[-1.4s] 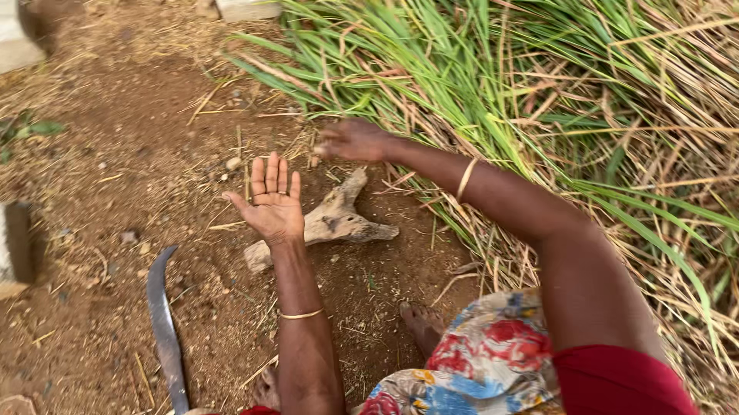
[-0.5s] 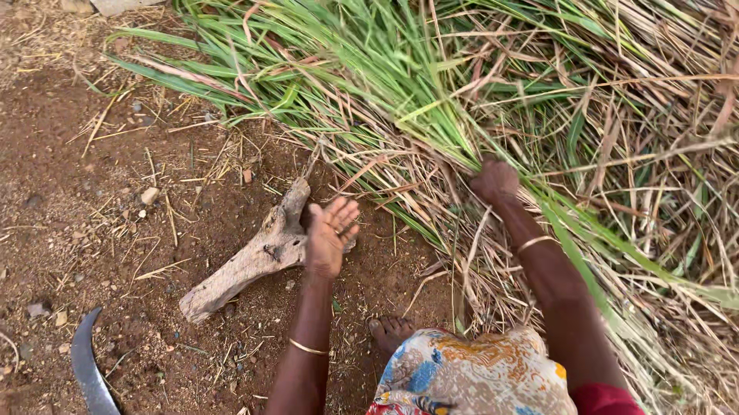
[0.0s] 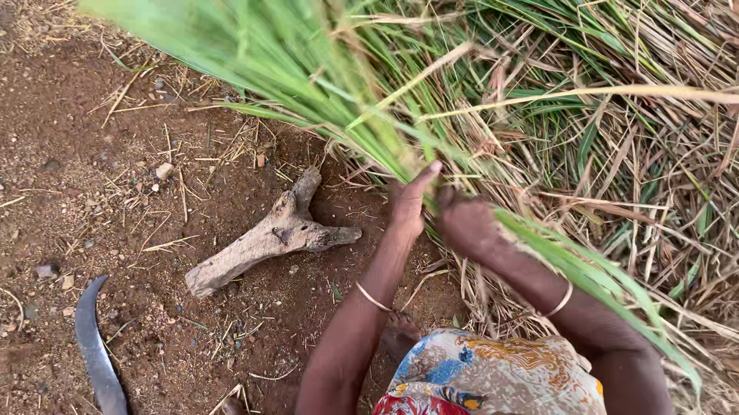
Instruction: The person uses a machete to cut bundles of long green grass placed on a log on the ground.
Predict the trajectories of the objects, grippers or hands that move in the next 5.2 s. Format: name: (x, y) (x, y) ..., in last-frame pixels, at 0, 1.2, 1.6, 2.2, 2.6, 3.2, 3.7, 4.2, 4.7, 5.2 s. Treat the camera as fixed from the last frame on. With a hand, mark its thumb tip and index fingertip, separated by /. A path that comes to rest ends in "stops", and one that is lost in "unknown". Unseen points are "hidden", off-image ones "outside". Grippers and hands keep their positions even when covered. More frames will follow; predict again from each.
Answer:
curved machete: (98, 360) (98, 360) (98, 360) (92, 388) (55, 380) (61, 287) (271, 212) (260, 228) (283, 239) (283, 249)
bundle of long green grass: (398, 156) (248, 147) (216, 210) (222, 203) (222, 203) (251, 184) (208, 199) (208, 183) (215, 186) (207, 189)
left hand: (436, 176)/(407, 165) (46, 73)/(67, 65) (148, 279)/(145, 280) outside outside (140, 325)/(134, 319) (269, 289)/(270, 282) (273, 287)/(270, 279) (291, 298)/(291, 294) (283, 288)/(282, 285)
right hand: (442, 202)/(449, 202) (342, 177)/(313, 147) (311, 217)/(299, 206) (328, 175)/(332, 167) (308, 169)/(302, 159) (358, 198)/(342, 178) (337, 221)/(308, 183) (347, 213)/(343, 193) (352, 215)/(345, 192) (357, 204)/(352, 195)

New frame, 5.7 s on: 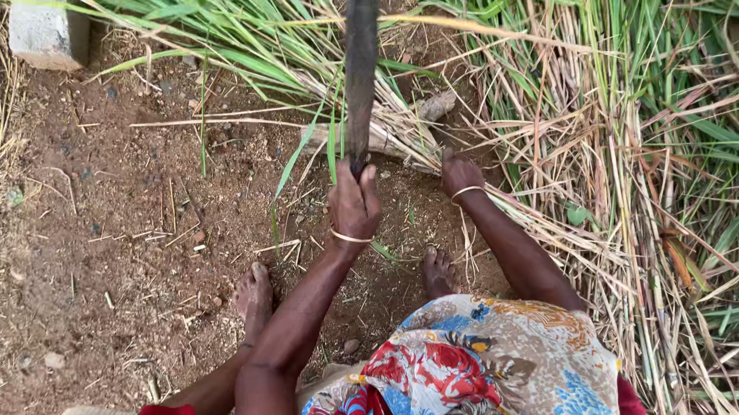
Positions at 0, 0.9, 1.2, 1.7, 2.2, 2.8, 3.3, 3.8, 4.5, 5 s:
curved machete: (359, 92) (383, 149) (371, 115) (380, 152) (379, 157) (386, 151) (388, 154) (390, 138) (386, 141) (366, 169)
bundle of long green grass: (318, 78) (329, 82) (322, 83) (325, 84) (319, 87) (323, 78) (312, 77) (276, 49) stops
bunch of dry cut stalks: hidden hidden hidden hidden hidden hidden hidden (488, 150) (518, 31) (407, 92)
left hand: (366, 169)/(365, 165) (355, 213)/(350, 212) (361, 193)/(364, 189) (351, 210)/(346, 197) (353, 216)/(350, 214) (365, 203)/(357, 204) (361, 211)/(361, 203) (367, 198)/(363, 196) (382, 155)/(370, 135) (448, 132)/(440, 117)
right hand: (449, 178)/(453, 157) (449, 173)/(450, 159) (456, 175)/(452, 161) (455, 177)/(451, 163) (460, 174)/(454, 167) (459, 182)/(455, 171) (461, 169)/(466, 159) (483, 161)/(491, 143) outside (400, 98)/(411, 17)

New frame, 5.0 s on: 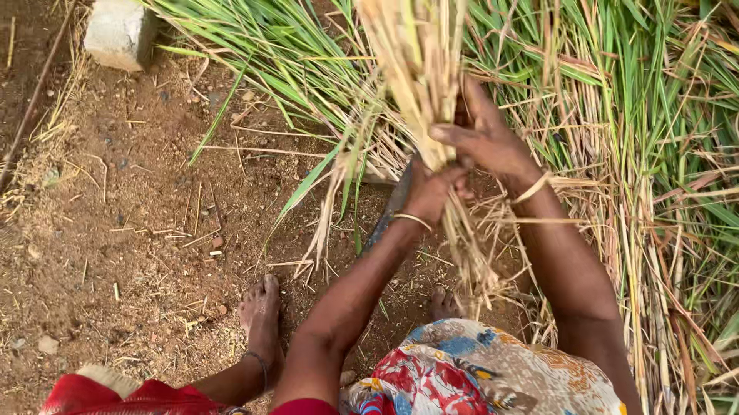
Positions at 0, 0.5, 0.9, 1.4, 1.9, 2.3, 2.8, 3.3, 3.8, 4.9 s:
curved machete: (394, 205) (394, 205) (394, 205) (394, 205) (394, 205) (407, 168) (416, 224) (426, 159) (424, 207) (430, 237)
bunch of dry cut stalks: (436, 133) (51, 104) (118, 226) (122, 235) stops
single long dry stalk: hidden (294, 236) (247, 278) (321, 231) (315, 158) (376, 105) stops
left hand: (470, 170)/(462, 157) (80, 112)/(61, 116) (120, 204)/(52, 206) (251, 247)/(256, 242) (344, 178)/(348, 174) (392, 225)/(384, 228) (374, 279)/(374, 272) (392, 225)/(390, 223) (391, 251)/(386, 236) (277, 168)/(274, 169)
right hand: (434, 133)/(449, 71) (425, 271)/(424, 241) (374, 328)/(373, 318) (441, 233)/(435, 239) (490, 215)/(492, 218) (516, 209)/(505, 219) (517, 169)/(508, 176) (519, 210)/(510, 219) (566, 183)/(558, 185) (395, 154)/(410, 114)

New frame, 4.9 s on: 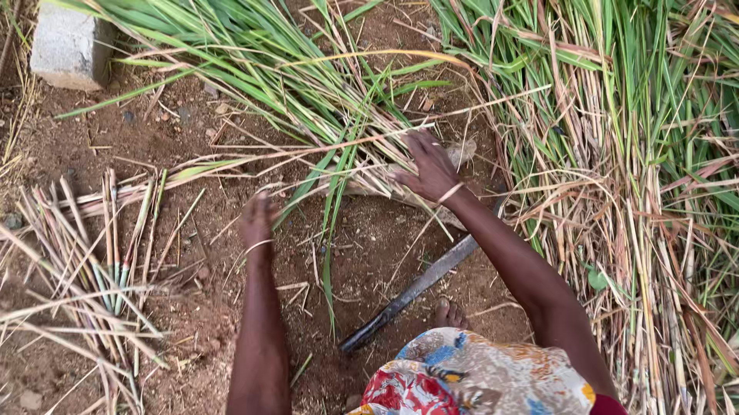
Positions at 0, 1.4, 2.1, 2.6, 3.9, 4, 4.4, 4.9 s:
curved machete: (439, 270) (439, 270) (439, 270) (428, 289) (345, 245) (358, 208) (378, 231) (369, 168)
bundle of long green grass: (294, 92) (294, 80) (401, 142) (405, 141) (353, 123) (346, 129) (340, 135) (331, 129)
left hand: (264, 197)/(262, 195) (360, 147)/(360, 151) (457, 272)/(442, 246) (389, 328)/(378, 315) (268, 329)/(255, 321) (290, 283)/(283, 282) (330, 273)/(332, 265) (354, 247)/(353, 244)
right hand: (393, 176)/(408, 132) (389, 146)/(382, 144) (423, 241)/(453, 208) (455, 233)/(473, 202) (466, 232)/(468, 211) (468, 235)/(463, 217) (455, 222)/(455, 212) (459, 227)/(458, 216)

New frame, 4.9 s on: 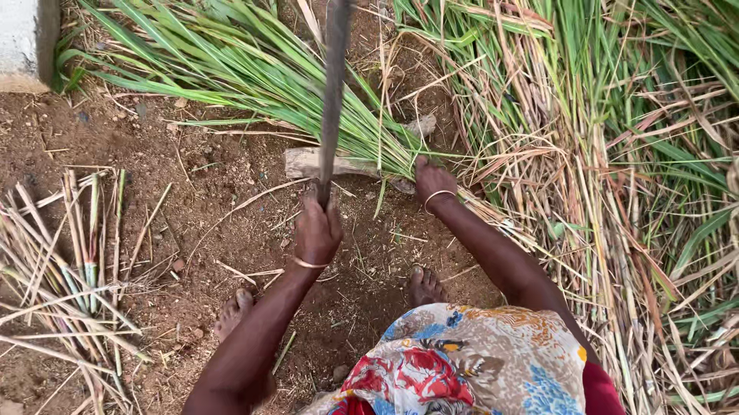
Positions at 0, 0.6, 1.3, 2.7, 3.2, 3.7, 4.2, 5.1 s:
curved machete: (330, 121) (344, 122) (361, 178) (370, 178) (371, 197) stops
bundle of long green grass: (289, 86) (286, 92) (274, 91) (266, 83) stops
bunch of greenish cut stalks: hidden hidden hidden (459, 206) (490, 156) (177, 177) outside (21, 379)
left hand: (327, 204)/(326, 201) (326, 208)/(325, 204) (327, 238)/(327, 239) (344, 238)/(338, 226) (401, 232)/(375, 192) (221, 193)/(202, 177) (69, 274)/(28, 320) (210, 168)/(213, 178)
right hand: (430, 179)/(428, 168) (428, 175)/(426, 168) (426, 187)/(421, 170) (439, 189)/(435, 167) (484, 133)/(479, 121) (327, 189)/(322, 148) (365, 143)/(353, 119) (333, 70)/(370, 41)

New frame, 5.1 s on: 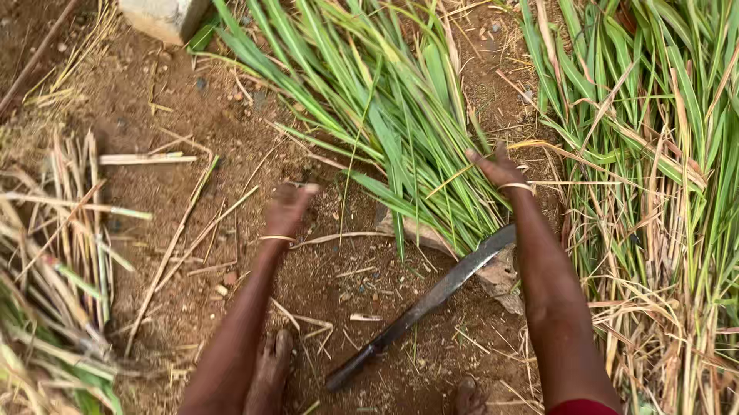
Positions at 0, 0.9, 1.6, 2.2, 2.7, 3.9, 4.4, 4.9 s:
curved machete: (430, 300) (430, 300) (422, 227) (423, 220) (483, 231) stops
bundle of long green grass: (387, 121) (360, 40) (371, 76) stops
bundle of long green grass: hidden hidden (607, 279) (607, 279) (622, 300) (498, 242) (498, 235) (455, 199)
left hand: (309, 189)/(302, 196) outside (417, 259)/(407, 247) (404, 246)/(391, 241) (551, 295)/(560, 286) (546, 297)/(551, 286) (536, 297)/(535, 294) (522, 232)/(532, 228)
right hand: (468, 151)/(504, 137) (353, 53)/(390, 5) (538, 328)/(546, 287) (617, 346)/(669, 367) (618, 335)/(659, 345) (553, 324)/(595, 315) (553, 313)/(552, 298) (511, 359)/(531, 294)

